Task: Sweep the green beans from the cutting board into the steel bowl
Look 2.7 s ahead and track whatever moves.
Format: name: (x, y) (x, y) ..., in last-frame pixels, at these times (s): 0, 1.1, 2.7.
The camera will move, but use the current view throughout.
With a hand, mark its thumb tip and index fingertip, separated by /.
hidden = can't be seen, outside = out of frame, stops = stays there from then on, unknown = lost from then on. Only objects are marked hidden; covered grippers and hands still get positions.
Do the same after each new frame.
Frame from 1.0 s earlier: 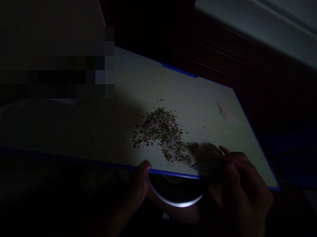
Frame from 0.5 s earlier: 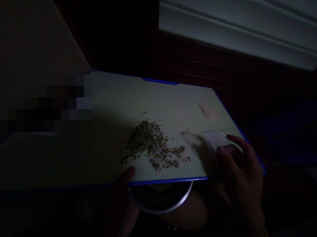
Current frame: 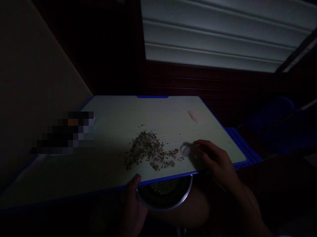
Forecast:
small white scraper card: (188, 151) (194, 159) (189, 163)
steel bowl: (165, 192) (175, 191) hidden
left hand: (138, 172)/(131, 164) (152, 170)/(149, 162) unknown
right hand: (199, 153)/(193, 145) (203, 157)/(196, 151) (198, 162)/(192, 156)

